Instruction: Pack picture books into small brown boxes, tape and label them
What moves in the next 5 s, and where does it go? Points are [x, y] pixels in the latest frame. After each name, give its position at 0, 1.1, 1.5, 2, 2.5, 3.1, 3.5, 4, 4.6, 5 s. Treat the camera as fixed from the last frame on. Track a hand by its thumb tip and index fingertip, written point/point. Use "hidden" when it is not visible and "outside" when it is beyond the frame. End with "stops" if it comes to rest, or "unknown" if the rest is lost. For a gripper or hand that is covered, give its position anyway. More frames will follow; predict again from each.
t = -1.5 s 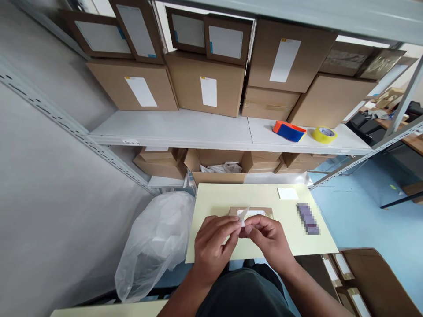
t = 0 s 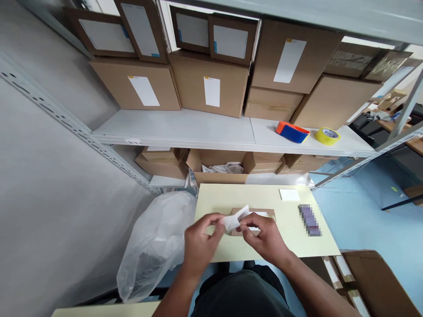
white adhesive label: [234, 219] [192, 223] [245, 232] [266, 228] [262, 224] [257, 218] [257, 218] [256, 218] stops
left hand: [220, 219]/[223, 219] [187, 225]/[189, 228] [263, 248]/[266, 250] [251, 226]/[249, 230] [251, 224]/[247, 229] [247, 218]/[244, 219] [246, 217]/[244, 218] [245, 219]/[244, 221] [244, 220]/[243, 220] [242, 221]/[241, 215]
right hand: [241, 227]/[239, 229] [226, 188]/[225, 188] [263, 234]/[264, 239] [284, 227]/[283, 232] [280, 223]/[276, 227] [271, 221]/[268, 220] [271, 220]/[267, 220] [268, 223]/[265, 220] [256, 237]/[256, 219] [255, 239]/[258, 216]

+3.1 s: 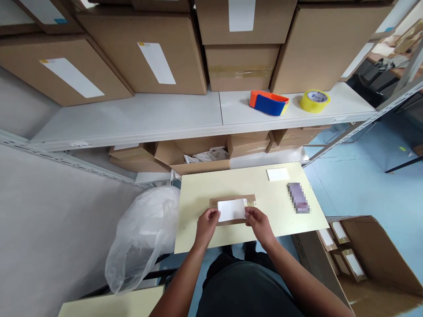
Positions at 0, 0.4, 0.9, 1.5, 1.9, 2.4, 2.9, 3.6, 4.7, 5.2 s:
left hand: [220, 211]/[219, 212] [220, 210]/[220, 210] [220, 212]/[221, 212] [219, 212]/[220, 211] [217, 214]/[217, 207] [234, 229]/[237, 211] [226, 230]/[226, 211] [229, 224]/[226, 203] [224, 214]/[213, 197] [221, 213]/[215, 210]
right hand: [244, 213]/[244, 210] [244, 212]/[244, 210] [243, 214]/[243, 209] [234, 228]/[233, 209] [234, 228]/[235, 206] [237, 231]/[235, 212] [241, 231]/[239, 213] [235, 223]/[239, 200] [245, 220]/[250, 198] [247, 213]/[256, 200]

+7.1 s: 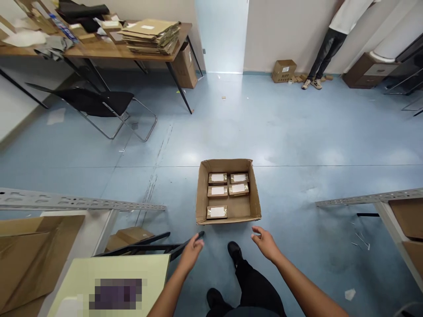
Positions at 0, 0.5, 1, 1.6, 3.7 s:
left hand: [205, 240]/[200, 234] outside outside outside unknown
right hand: [252, 234]/[250, 226] [212, 265]/[210, 258] outside outside unknown

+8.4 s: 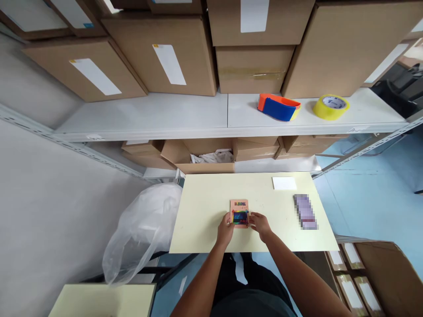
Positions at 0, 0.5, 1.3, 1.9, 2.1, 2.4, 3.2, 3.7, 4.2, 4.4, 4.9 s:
small pink picture book: [239, 213] [242, 215] [231, 217] [236, 216] [223, 216] [226, 215] [230, 214] [231, 214] [220, 208] [204, 198] [190, 186]
left hand: [234, 223]/[231, 211] [234, 223]/[233, 214] [221, 223]/[220, 213] [226, 219]/[228, 216] [212, 214]/[218, 215] [218, 219]/[218, 213] [222, 222]/[223, 213] [224, 225]/[223, 215] [215, 218]/[213, 208] [200, 206]/[197, 197] unknown
right hand: [249, 215]/[249, 214] [244, 213]/[248, 217] [247, 212]/[247, 215] [241, 210]/[240, 216] [234, 215]/[232, 219] [240, 218]/[240, 219] [240, 217]/[240, 214] [240, 217]/[241, 214] [222, 206]/[222, 209] [206, 195]/[206, 198] [191, 185]/[192, 188]

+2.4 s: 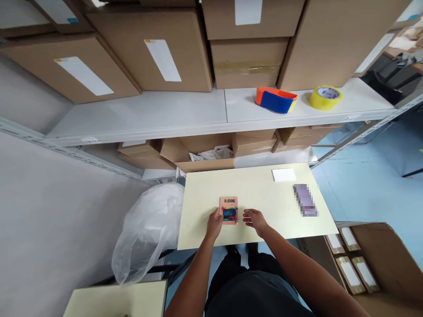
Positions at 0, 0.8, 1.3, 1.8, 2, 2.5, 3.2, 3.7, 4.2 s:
small pink picture book: [229, 210] [233, 208] [234, 208] [223, 204] [206, 195] [192, 183] stops
orange and blue tape dispenser: [276, 100] [276, 100] [276, 100] [276, 100] [276, 100] [276, 100] [273, 103] [277, 201] [282, 203]
left hand: [222, 213]/[221, 208] [227, 216]/[226, 208] [228, 219]/[227, 209] [219, 213]/[216, 203] [204, 203]/[200, 194] unknown
right hand: [244, 211]/[244, 212] [243, 210]/[243, 208] [244, 209]/[244, 207] [225, 201]/[225, 204] [209, 191]/[209, 194] [193, 182]/[195, 185] [280, 115]/[280, 106] [282, 211]/[279, 205] [286, 214]/[284, 206]

